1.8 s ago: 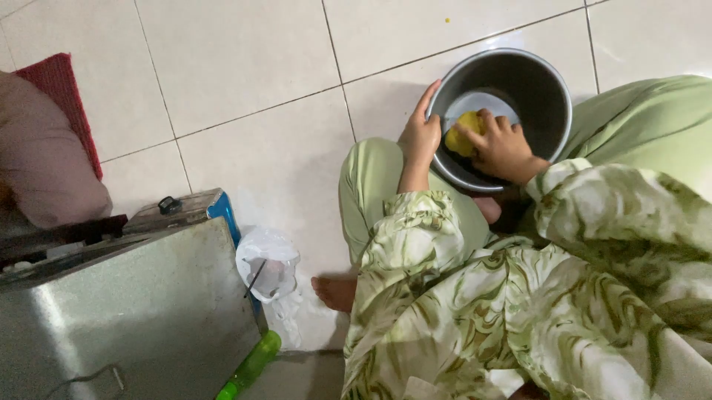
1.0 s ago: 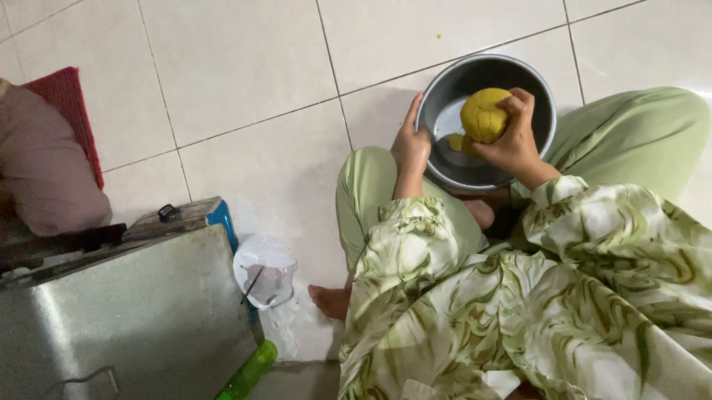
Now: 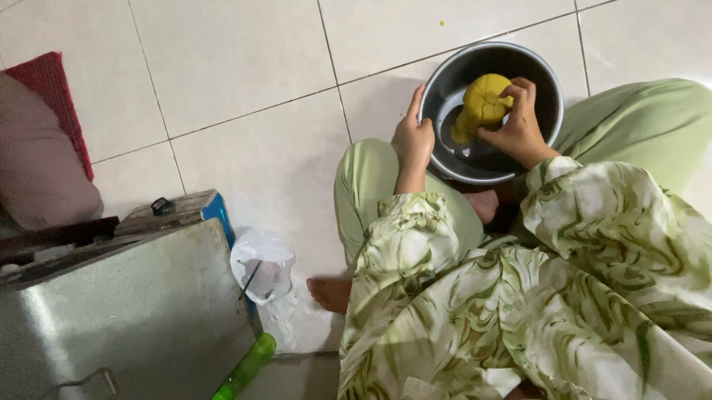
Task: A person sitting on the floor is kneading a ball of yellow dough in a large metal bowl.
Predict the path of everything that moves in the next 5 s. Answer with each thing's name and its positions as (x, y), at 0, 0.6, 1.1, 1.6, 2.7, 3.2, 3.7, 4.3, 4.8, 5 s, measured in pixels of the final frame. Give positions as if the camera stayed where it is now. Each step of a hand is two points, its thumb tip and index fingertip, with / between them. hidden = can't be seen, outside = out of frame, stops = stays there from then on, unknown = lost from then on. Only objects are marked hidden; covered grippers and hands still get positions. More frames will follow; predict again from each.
yellow dough ball: (486, 101) (471, 92) (469, 124) (474, 106) (459, 143) (473, 116) (466, 127) (468, 139) (470, 129) (485, 146)
large metal bowl: (491, 113) (495, 114) (496, 117) (491, 118) (497, 136) (498, 130) stops
left hand: (422, 128)/(422, 84) (424, 128)/(424, 85) (431, 123)/(429, 88) (426, 129)/(421, 93) (441, 111)/(444, 84) (440, 115)/(438, 82) (442, 110)/(439, 81) (443, 116)/(443, 83) (437, 123)/(440, 87) (438, 123)/(441, 86)
right hand: (482, 129)/(503, 93) (468, 110)/(475, 59) (462, 152)/(479, 102) (464, 109)/(480, 71) (461, 166)/(454, 141) (465, 121)/(472, 88) (463, 150)/(460, 116) (471, 156)/(455, 133) (481, 157)/(457, 110) (469, 151)/(464, 125)

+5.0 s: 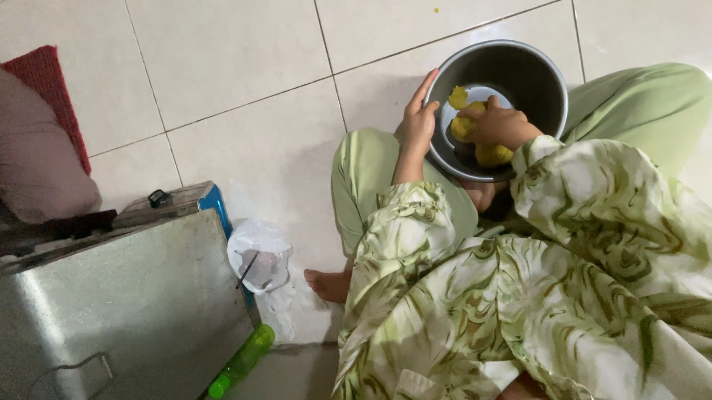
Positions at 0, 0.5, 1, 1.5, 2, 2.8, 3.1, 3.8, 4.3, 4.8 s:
yellow dough ball: (482, 133) (464, 107) (482, 126) (469, 100) (486, 105) (507, 101) (513, 105) (510, 87) (491, 89) (491, 96)
large metal bowl: (495, 111) (495, 104) (498, 105) (498, 105) (499, 104) (514, 102) stops
left hand: (434, 109)/(436, 71) (428, 110)/(434, 71) (432, 102)/(434, 64) (432, 108)/(433, 69) (430, 109)/(434, 69) (466, 84)/(470, 72) (483, 87)/(477, 87) (481, 69)/(453, 74) (448, 86)/(496, 65) (439, 87)/(459, 81)
right hand: (466, 138)/(461, 113) (463, 112)/(450, 85) (480, 127)/(472, 111) (460, 114)/(480, 65) (485, 127)/(505, 61) (520, 114)/(535, 68) (548, 77)/(540, 75) (530, 104)/(548, 64) (496, 122)/(508, 82) (497, 111)/(513, 57)

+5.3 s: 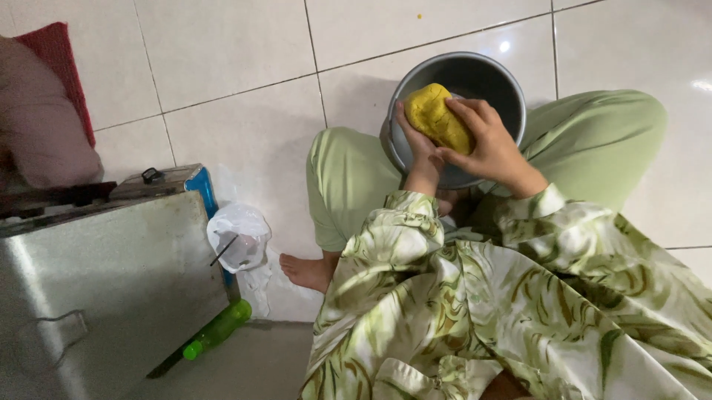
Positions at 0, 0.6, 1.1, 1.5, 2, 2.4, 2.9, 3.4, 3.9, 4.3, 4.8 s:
yellow dough ball: (439, 119) (451, 118) (468, 116) (467, 118) (459, 114) (443, 118) (439, 110) (442, 132) (439, 108) (435, 118) (436, 117)
left hand: (395, 101)/(424, 95) (413, 91)/(445, 72) (419, 104)/(430, 95) (430, 98)/(429, 103) (425, 110)/(428, 95) (420, 120)/(424, 100) (394, 109)/(393, 92) stops
right hand: (439, 157)/(448, 99) (444, 100)/(452, 77) (476, 119)/(491, 68) (499, 95)/(497, 92) (477, 125)/(482, 98) (457, 135)/(455, 94) (443, 131)/(443, 81) (441, 154)/(430, 111) (446, 132)/(450, 103) (425, 139)/(438, 94) (444, 144)/(441, 114)

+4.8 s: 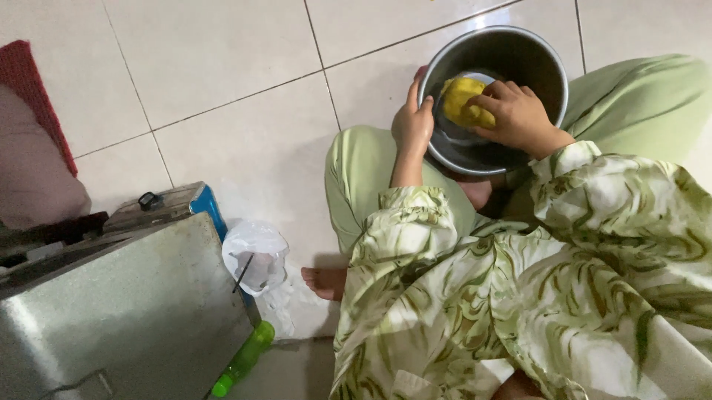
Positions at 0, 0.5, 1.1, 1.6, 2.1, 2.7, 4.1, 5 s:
yellow dough ball: (468, 103) (460, 106) (495, 114) (491, 78) (478, 133) (493, 114) (459, 106) (456, 96)
large metal bowl: (493, 100) (494, 101) (493, 100) (491, 102) (482, 112) (490, 104) (488, 112) (487, 114)
left hand: (430, 97)/(422, 77) (429, 96)/(419, 78) (441, 89)/(432, 60) (425, 99)/(423, 62) (419, 110)/(416, 76) (425, 103)/(424, 69) (424, 106)/(418, 70) (425, 103)/(424, 66)
right hand: (479, 131)/(474, 100) (442, 128)/(449, 81) (499, 140)/(499, 99) (492, 80)/(500, 54) (494, 163)/(470, 139) (485, 132)/(492, 106) (450, 136)/(457, 84) (447, 126)/(454, 74)

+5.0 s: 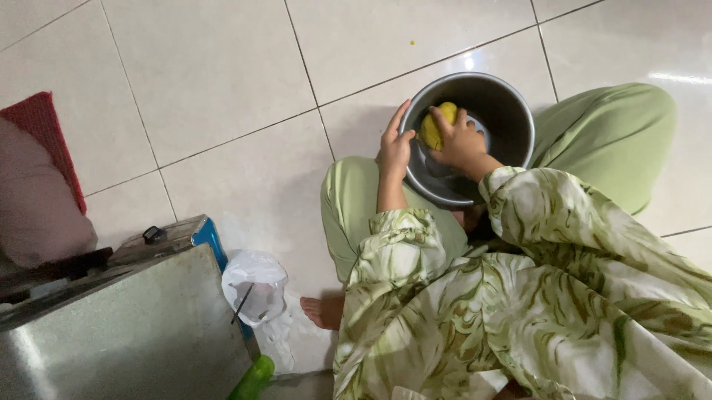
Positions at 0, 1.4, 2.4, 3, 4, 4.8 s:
yellow dough ball: (441, 126) (440, 135) (460, 138) (462, 154) (447, 148) (448, 149)
left hand: (410, 133)/(406, 100) (407, 132)/(403, 104) (481, 139)/(467, 113) (471, 153)/(467, 143) (464, 165)/(466, 136) (455, 171)/(468, 136)
right hand: (434, 153)/(436, 106) (445, 161)/(434, 118) (454, 173)/(467, 112) (489, 132)/(482, 111) (498, 123)/(491, 116) (489, 130)/(483, 120)

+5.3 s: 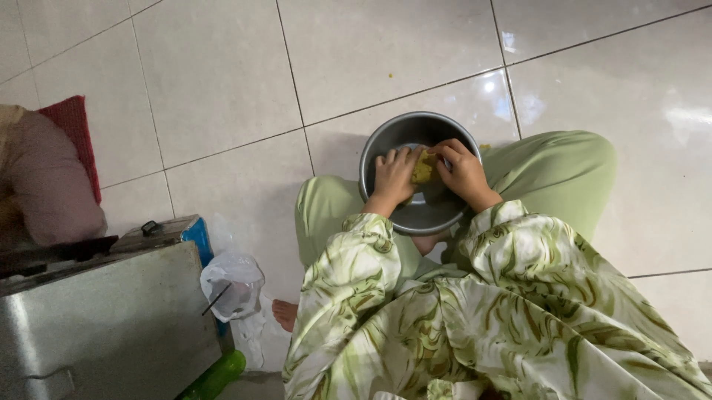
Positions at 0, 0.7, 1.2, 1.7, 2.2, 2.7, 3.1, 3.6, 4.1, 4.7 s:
yellow dough ball: (415, 167) (415, 168) (419, 174) (416, 169) (416, 175) (418, 176) (428, 181) (427, 172) (428, 172) (426, 165)
left hand: (414, 185)/(420, 149) (412, 189)/(406, 153) (419, 191)/(410, 158) (410, 183)/(408, 150) (408, 189)/(409, 156) (410, 192)/(411, 147) (420, 201)/(417, 163) (422, 188)/(415, 159) (426, 193)/(430, 154) (417, 182)/(429, 154)
right hand: (438, 164)/(432, 152) (422, 186)/(414, 145) (428, 192)/(421, 154) (430, 178)/(419, 149) (427, 194)/(419, 158) (425, 196)/(421, 160) (439, 162)/(436, 150) (458, 150)/(462, 122) stops

